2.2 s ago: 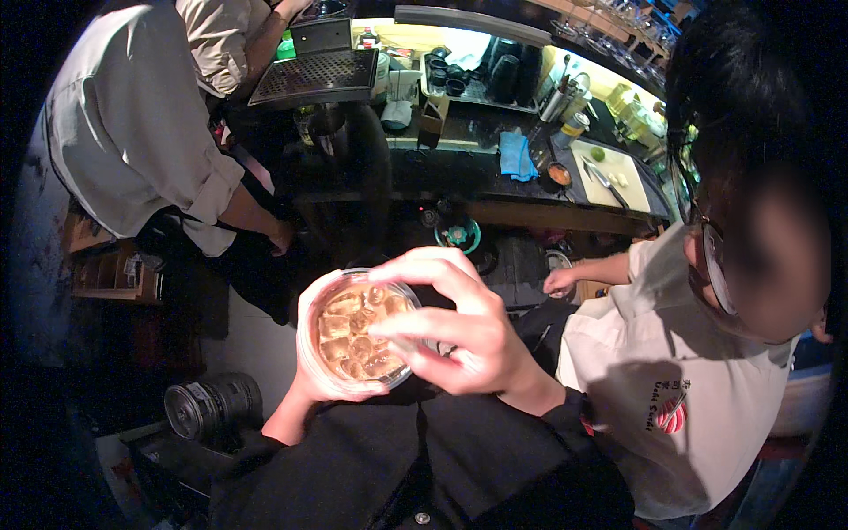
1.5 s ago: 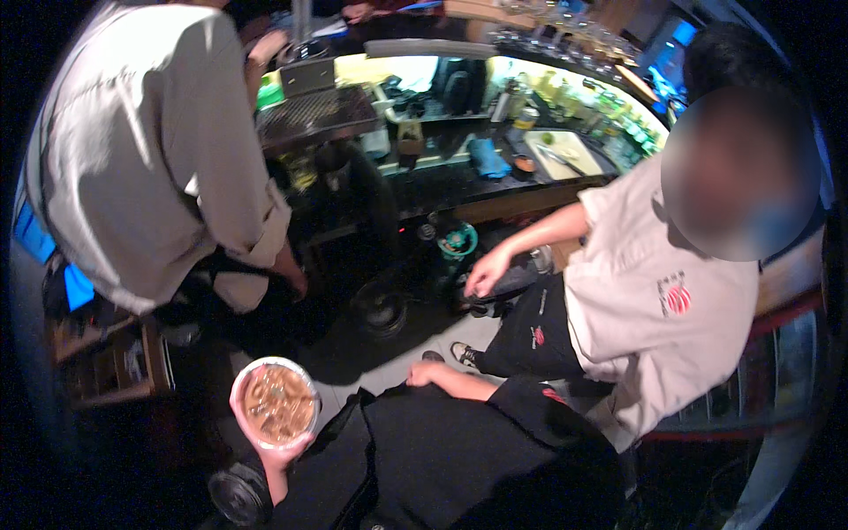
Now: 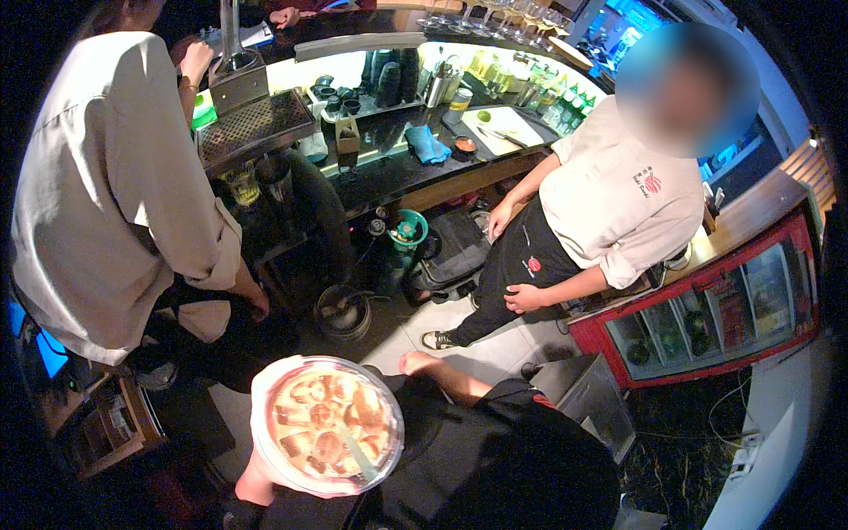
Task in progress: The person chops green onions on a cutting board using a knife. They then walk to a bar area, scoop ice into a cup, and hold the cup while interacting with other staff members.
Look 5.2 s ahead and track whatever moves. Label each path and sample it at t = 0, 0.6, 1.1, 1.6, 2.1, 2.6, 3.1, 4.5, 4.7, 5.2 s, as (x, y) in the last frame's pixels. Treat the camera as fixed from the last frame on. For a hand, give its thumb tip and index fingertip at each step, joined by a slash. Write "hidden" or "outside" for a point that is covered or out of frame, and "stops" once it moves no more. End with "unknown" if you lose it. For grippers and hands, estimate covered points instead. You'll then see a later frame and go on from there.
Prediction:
clear plastic cup of iced coffee with straw: (331, 424) (395, 368) (443, 251) (468, 243) (411, 348) (331, 431) (206, 500) (146, 466) (145, 472) (156, 459)
left hand: (337, 474)/(268, 376) (412, 443)/(363, 296) (463, 297)/(424, 212) (479, 286)/(451, 208) (417, 436)/(410, 277) (354, 500)/(298, 345) outside/(173, 439) (168, 505)/(121, 426) (161, 502)/(120, 436) (179, 491)/(134, 425)
right hand: (403, 374)/(400, 375) (411, 349)/(411, 350) (411, 347)/(412, 345) (416, 350)/(415, 345) (420, 358)/(418, 359) (394, 342)/(394, 343) (378, 353)/(381, 353) (335, 434)/(340, 428) (311, 425)/(321, 421) (157, 457)/(143, 431)

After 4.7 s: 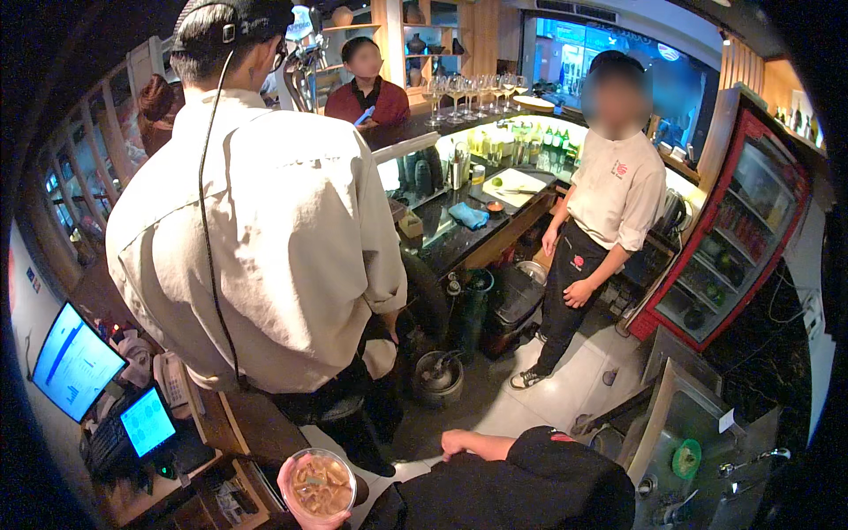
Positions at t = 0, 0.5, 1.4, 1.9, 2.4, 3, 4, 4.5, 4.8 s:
clear plastic cup of iced coffee with straw: (321, 485) (325, 480) (323, 486) (335, 492) (406, 450) (489, 348) (483, 334) stops
left hand: (343, 511)/(287, 458) (356, 504)/(293, 457) (352, 503)/(274, 467) (368, 512)/(303, 465) (434, 486)/(377, 421) (516, 379)/(457, 328) (510, 358)/(455, 317) stops
right hand: (444, 459)/(452, 453) (349, 451)/(330, 432) (291, 479)/(293, 464) (324, 496)/(309, 476) (737, 381)/(724, 386) (707, 271)/(703, 269) unknown

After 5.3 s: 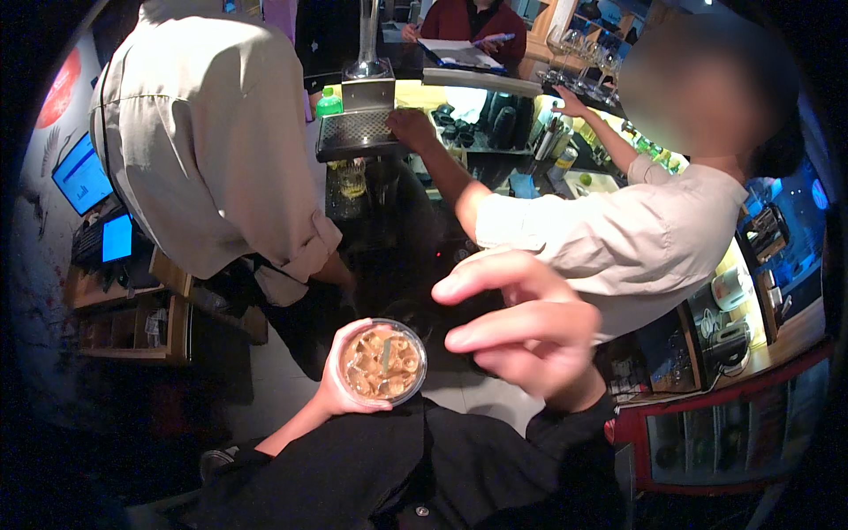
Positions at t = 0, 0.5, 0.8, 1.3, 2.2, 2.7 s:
clear plastic cup of iced coffee with straw: (383, 362) (380, 359) (379, 357) (365, 350) (263, 332) (196, 295)
right hand: (469, 354)/(455, 338) (450, 409)/(447, 409) (467, 399)/(467, 406) (446, 400)/(449, 401) (422, 383)/(413, 378) (330, 363)/(330, 361)

